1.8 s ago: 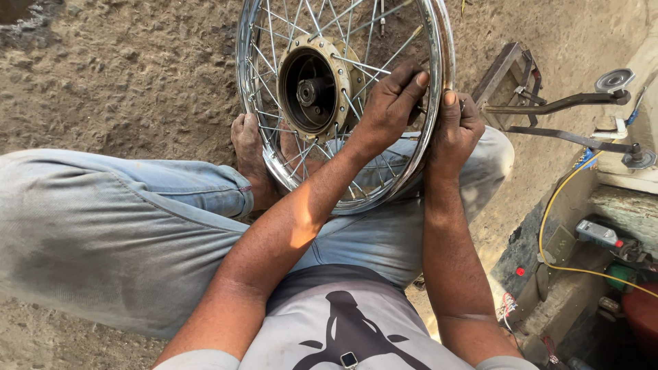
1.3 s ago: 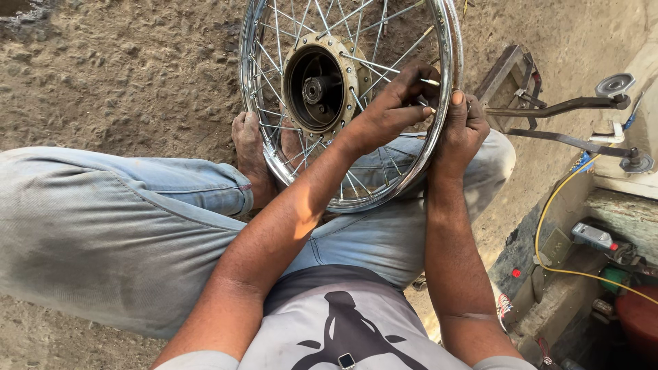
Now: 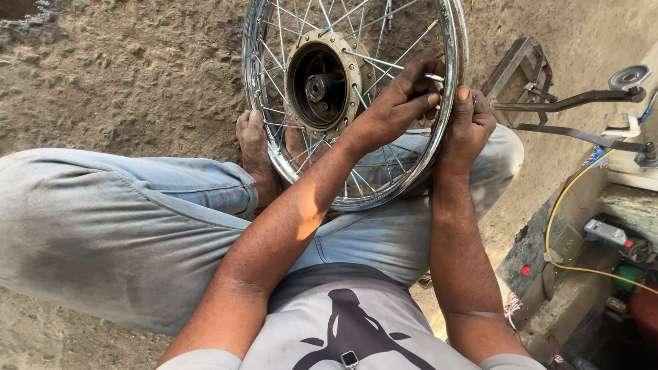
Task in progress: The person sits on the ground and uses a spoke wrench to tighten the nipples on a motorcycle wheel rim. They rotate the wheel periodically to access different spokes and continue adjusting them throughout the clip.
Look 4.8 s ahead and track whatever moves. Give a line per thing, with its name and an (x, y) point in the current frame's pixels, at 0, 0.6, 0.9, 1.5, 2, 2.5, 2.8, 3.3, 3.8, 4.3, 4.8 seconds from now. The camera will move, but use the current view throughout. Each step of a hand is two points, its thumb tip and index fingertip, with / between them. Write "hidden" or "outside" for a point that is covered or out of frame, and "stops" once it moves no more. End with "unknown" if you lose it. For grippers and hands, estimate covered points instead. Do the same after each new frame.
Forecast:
left hand: (436, 98)/(442, 63) (434, 98)/(445, 64) (441, 106)/(452, 71) (431, 129)/(431, 124) (427, 125)/(430, 116) (428, 129)/(432, 115) (428, 129)/(431, 121) (430, 128)/(429, 121) (430, 125)/(423, 126) stops

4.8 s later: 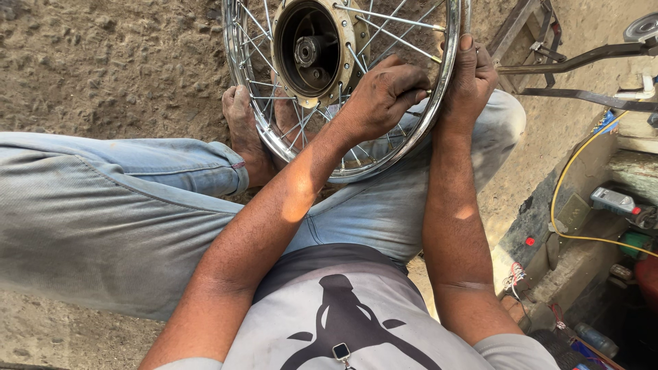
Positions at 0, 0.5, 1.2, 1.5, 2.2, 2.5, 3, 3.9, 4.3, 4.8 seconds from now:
chrome spoked motorcycle wheel: (339, 51) (330, 48) (225, 61) (229, 63) (231, 63) (228, 62) (228, 60) (225, 58) (225, 56) (232, 56)
small metal spoke wrench: hidden (430, 45) (186, 107) (184, 104) (189, 110) (184, 107) (186, 108) (180, 108) (180, 96) (213, 106)
left hand: (425, 94)/(422, 91) (391, 77)/(379, 64) (77, 34)/(161, 34) (72, 33)/(170, 28) (80, 41)/(173, 21) (77, 38)/(173, 23) (76, 42)/(167, 28) (60, 40)/(159, 21) (69, 44)/(144, 18) (145, 93)/(196, 86)
right hand: (470, 39)/(449, 59) (451, 42)/(417, 51) (180, 113)/(181, 97) (171, 99)/(185, 91) (176, 110)/(175, 90) (164, 105)/(178, 100) (168, 97)/(184, 89) (161, 104)/(182, 96) (161, 98)/(172, 75) (216, 114)/(215, 105)

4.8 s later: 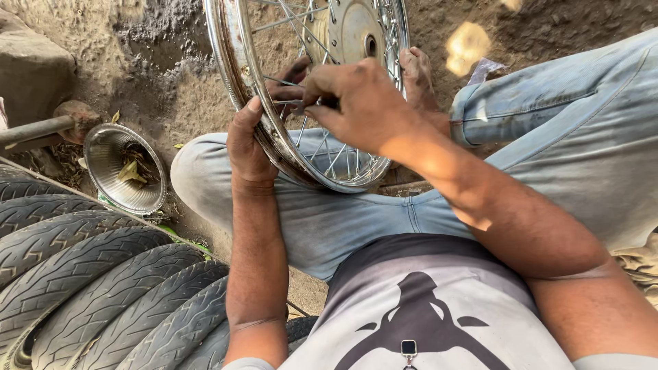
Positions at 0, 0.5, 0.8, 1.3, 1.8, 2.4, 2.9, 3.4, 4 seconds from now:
chrome spoked motorcycle wheel: (317, 60) (320, 50) (319, 49) (316, 46) (314, 48) stops
small metal spoke wrench: (306, 105) (305, 98) (310, 49) (319, 38) (340, 32) (316, 68) (306, 42) (310, 48) (304, 44)
left hand: (253, 105)/(294, 90) (269, 92)/(297, 77) (276, 98)/(299, 81) (280, 96)/(308, 77) (280, 97)/(311, 73) (279, 104)/(302, 82) (281, 95)/(306, 77) (280, 98)/(307, 79) (277, 100)/(304, 79)
right hand: (309, 111)/(308, 103) (308, 102)/(305, 91) (288, 33)/(298, 35) (315, 24)/(321, 17) (325, 44)/(331, 47) (308, 74)/(318, 79) (300, 40)/(305, 46) (309, 36)/(311, 41) (294, 46)/(293, 52)

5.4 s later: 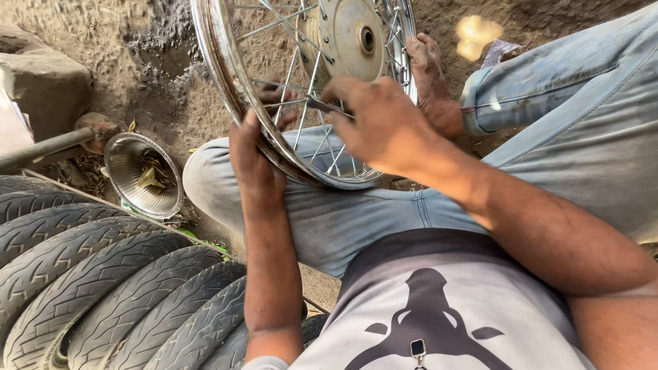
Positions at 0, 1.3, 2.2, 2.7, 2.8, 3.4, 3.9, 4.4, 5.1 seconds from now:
chrome spoked motorcycle wheel: (314, 51) (318, 38) (329, 59) (326, 61) (324, 62) (320, 61) (319, 57) (322, 55) (324, 52)
small metal spoke wrench: (327, 107) (311, 81) (314, 50) (324, 40) (327, 53) (337, 121) (334, 102) (331, 84) (320, 63)
left hand: (256, 120)/(272, 94) (288, 128)/(280, 107) (302, 109)/(300, 91) (304, 109)/(306, 89) (302, 105)/(302, 86) (298, 112)/(300, 94) (297, 108)/(302, 94) (302, 109)/(307, 94) (297, 114)/(294, 99)
right hand: (328, 118)/(326, 104) (317, 106)/(318, 95) (316, 74)/(310, 58) (334, 65)/(330, 49) (337, 90)/(333, 74) (326, 132)/(318, 110) (331, 120)/(326, 111) (334, 108)/(332, 95) (320, 105)/(319, 85)

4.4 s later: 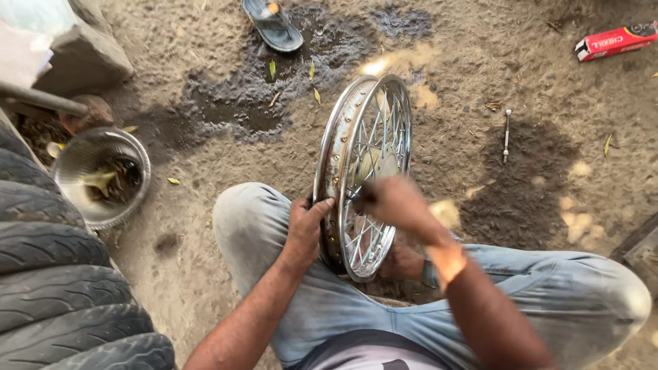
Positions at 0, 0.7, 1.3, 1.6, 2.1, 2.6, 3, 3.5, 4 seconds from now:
small metal spoke wrench: (360, 196) (366, 181) (351, 220) (376, 176) (356, 185) (336, 194) (326, 187) (354, 165) (329, 175)
left hand: (333, 201)/(338, 193) (326, 203)/(327, 191) (325, 202)/(328, 193) (325, 202)/(327, 191) (308, 203)/(309, 190) (300, 202)/(304, 189) (300, 202)/(303, 186) (304, 202)/(300, 180) (304, 199)/(305, 185)
right hand: (355, 212)/(355, 203) (353, 205)/(356, 192) (335, 223)/(336, 217) (362, 192)/(367, 186) (343, 206)/(353, 202) (331, 211)/(340, 199) (342, 199)/(345, 187) (348, 170)/(359, 157) (348, 183)/(355, 176)

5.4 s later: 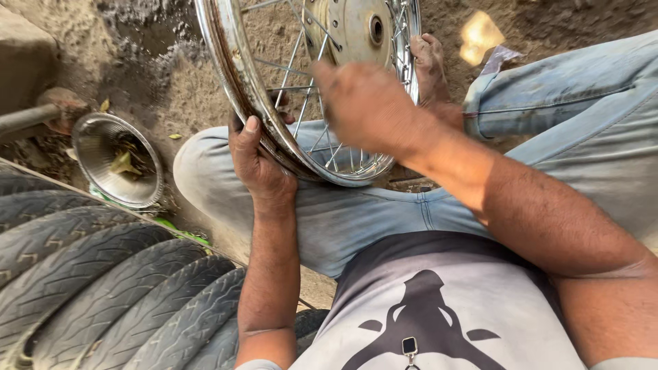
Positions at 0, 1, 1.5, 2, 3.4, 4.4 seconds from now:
chrome spoked motorcycle wheel: (321, 43) (322, 47) (326, 41) (319, 40) (344, 58) (329, 51)
small metal spoke wrench: hidden (312, 169) (308, 162) (309, 165) (359, 122) (281, 133)
left hand: (250, 122)/(252, 89) (253, 117)/(267, 83) (258, 119)/(272, 82) (251, 116)/(270, 82) (326, 137)/(311, 77) (240, 122)/(259, 83)
right hand: (337, 103)/(329, 79) (302, 138)/(301, 132) (301, 129)/(298, 129) (298, 130)/(293, 122) (345, 88)/(350, 92) (281, 125)/(278, 119)

